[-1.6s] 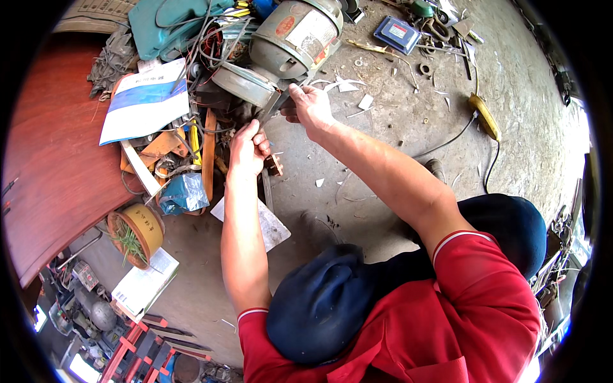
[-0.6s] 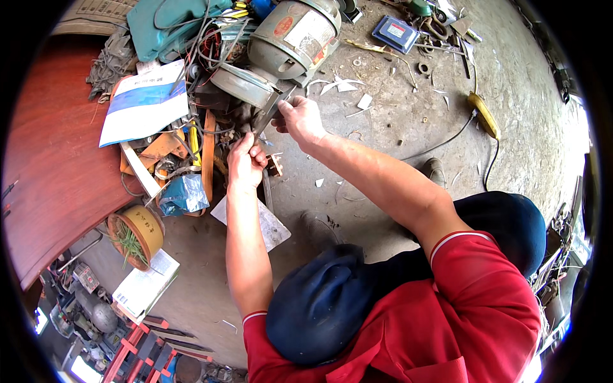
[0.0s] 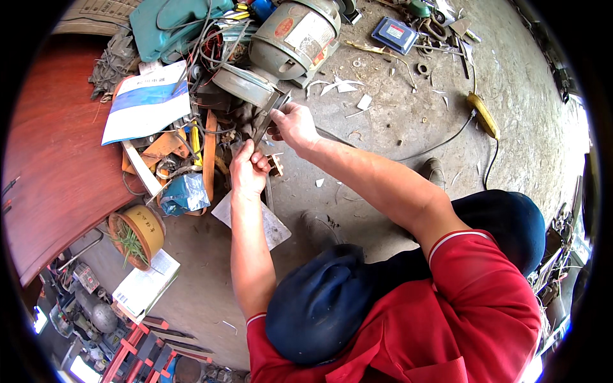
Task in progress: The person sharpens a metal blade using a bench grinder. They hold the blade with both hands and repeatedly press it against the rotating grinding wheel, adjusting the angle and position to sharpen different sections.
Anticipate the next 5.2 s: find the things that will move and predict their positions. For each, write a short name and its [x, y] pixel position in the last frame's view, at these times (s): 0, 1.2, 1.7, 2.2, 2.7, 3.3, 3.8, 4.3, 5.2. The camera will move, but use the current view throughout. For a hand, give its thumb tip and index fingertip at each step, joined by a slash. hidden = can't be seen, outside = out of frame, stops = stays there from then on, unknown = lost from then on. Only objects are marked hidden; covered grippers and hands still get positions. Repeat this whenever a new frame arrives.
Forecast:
flat pointed metal blade: [267, 122] [266, 125] [266, 126] [265, 128] [266, 129] [266, 128] [270, 119] [270, 117] [277, 105]
left hand: [249, 140]/[251, 148] [250, 148]/[256, 151] [250, 151]/[256, 157] [251, 154]/[257, 159] [252, 156]/[257, 163] [254, 153]/[260, 159] [254, 143]/[259, 148] [254, 137]/[257, 144] [255, 123]/[258, 128]
right hand: [272, 111]/[272, 121] [263, 125]/[264, 134] [262, 127]/[262, 133] [261, 132]/[263, 136] [262, 135]/[265, 140] [265, 131]/[267, 136] [268, 122]/[269, 130] [271, 118]/[271, 126] [268, 119]/[271, 122]

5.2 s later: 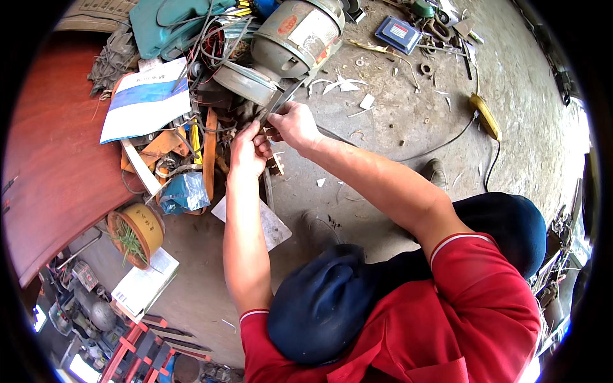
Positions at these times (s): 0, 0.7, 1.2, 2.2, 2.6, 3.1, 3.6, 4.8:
flat pointed metal blade: [279, 103] [272, 112] [270, 118] [266, 124] [265, 126] [265, 129] [264, 131] [267, 160]
left hand: [256, 121]/[260, 126] [251, 132]/[257, 136] [252, 137]/[259, 138] [249, 147]/[256, 153] [248, 150]/[257, 157] [249, 152]/[256, 159] [250, 155]/[256, 166] [253, 190]/[246, 187]
right hand: [270, 117]/[273, 121] [265, 126]/[267, 129] [265, 128]/[267, 130] [262, 139]/[265, 141] [261, 142]/[265, 143] [261, 143]/[264, 143] [261, 146]/[265, 145] [263, 172]/[255, 168]

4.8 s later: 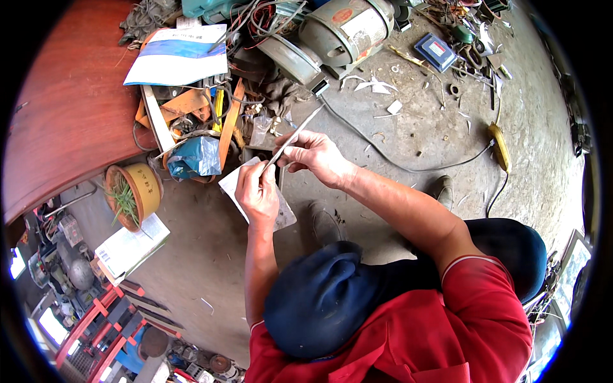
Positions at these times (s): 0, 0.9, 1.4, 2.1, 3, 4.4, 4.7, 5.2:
flat pointed metal blade: [292, 140] [293, 137] [297, 131] [281, 124] [265, 164] [245, 160] [252, 153] [286, 124]
left hand: [272, 166]/[266, 162] [265, 163]/[267, 168] [277, 165]/[276, 163] [285, 167]/[282, 169] [254, 165]/[261, 157] [224, 160]/[238, 153] [244, 157]/[253, 148] [266, 148]/[272, 145]
right hand: [285, 150]/[277, 145] [287, 145]/[280, 144] [292, 135]/[287, 133] [285, 141]/[279, 144] [279, 159]/[274, 179] [274, 176]/[276, 169] [283, 170]/[283, 164] [286, 146]/[287, 150]

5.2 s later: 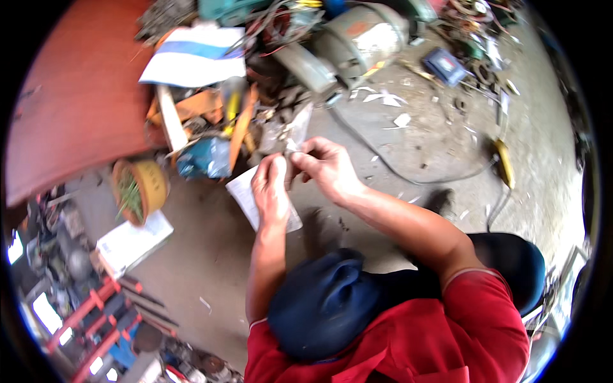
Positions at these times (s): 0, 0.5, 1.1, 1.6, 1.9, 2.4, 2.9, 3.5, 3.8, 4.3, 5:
flat pointed metal blade: [294, 137] [338, 126] [374, 85] [368, 109] [330, 114] [319, 100] [307, 107] [306, 113] [307, 117] [310, 122] [318, 117]
left hand: [274, 160]/[280, 156] [322, 145]/[318, 153] [357, 105]/[352, 112] [348, 122]/[345, 129] [316, 130]/[310, 137] [301, 115]/[294, 120] [287, 130]/[282, 132] [298, 141]/[297, 150] [296, 142]/[298, 151] [301, 150]/[306, 160] [314, 144]/[307, 143]
right hand: [293, 158]/[294, 161] [334, 133]/[336, 139] [367, 93]/[366, 95] [360, 113]/[355, 115] [322, 121]/[314, 124] [312, 104]/[302, 112] [297, 118]/[288, 124] [305, 120]/[298, 127] [306, 121]/[300, 128] [309, 132]/[308, 138] [314, 121]/[309, 120]

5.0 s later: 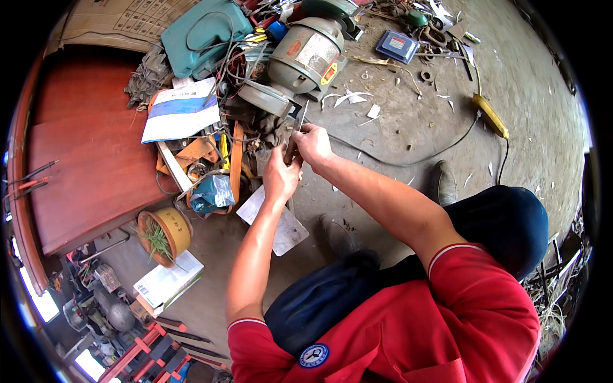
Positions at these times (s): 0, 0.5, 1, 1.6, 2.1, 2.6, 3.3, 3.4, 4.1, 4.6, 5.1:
flat pointed metal blade: [297, 129] [287, 137] [286, 134] [289, 128] [291, 122] [292, 118] [295, 114] [296, 114] [293, 116] [291, 121] [286, 129]
left hand: [298, 154]/[293, 154] [283, 166]/[280, 161] [279, 168]/[276, 157] [281, 162]/[277, 149] [283, 156]/[279, 145] [283, 150]/[280, 140] [281, 144]/[279, 131] [281, 143]/[279, 131] [279, 148]/[277, 134] [278, 154]/[275, 141] [276, 160]/[272, 148]
right hand: [294, 134]/[292, 134] [284, 146]/[285, 144] [283, 146]/[285, 140] [286, 141]/[286, 134] [285, 134]/[287, 130] [284, 132]/[288, 127] [286, 129]/[289, 121] [287, 128]/[290, 121] [284, 131]/[289, 123] [284, 137]/[284, 129] [280, 145]/[281, 136]

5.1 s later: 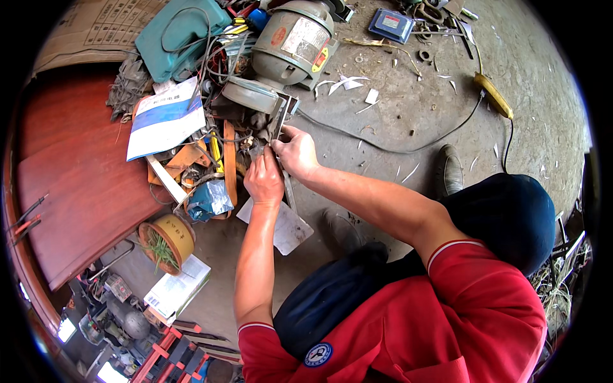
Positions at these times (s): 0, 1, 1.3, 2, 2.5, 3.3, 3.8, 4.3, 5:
flat pointed metal blade: [279, 124] [276, 129] [278, 126] [286, 109] [289, 103] [281, 118] [278, 126] stops
left hand: [272, 159]/[266, 146] [272, 163]/[268, 156] [273, 161]/[268, 149] [275, 145]/[271, 131] [274, 135]/[271, 123] [272, 152]/[267, 139] [271, 158]/[266, 147] [272, 163]/[265, 151] [274, 163]/[267, 153]
right hand: [274, 142]/[275, 131] [273, 148]/[275, 140] [276, 143]/[277, 136] [279, 126]/[281, 117] [280, 118]/[285, 109] [276, 136]/[279, 126] [274, 144]/[276, 132] stops

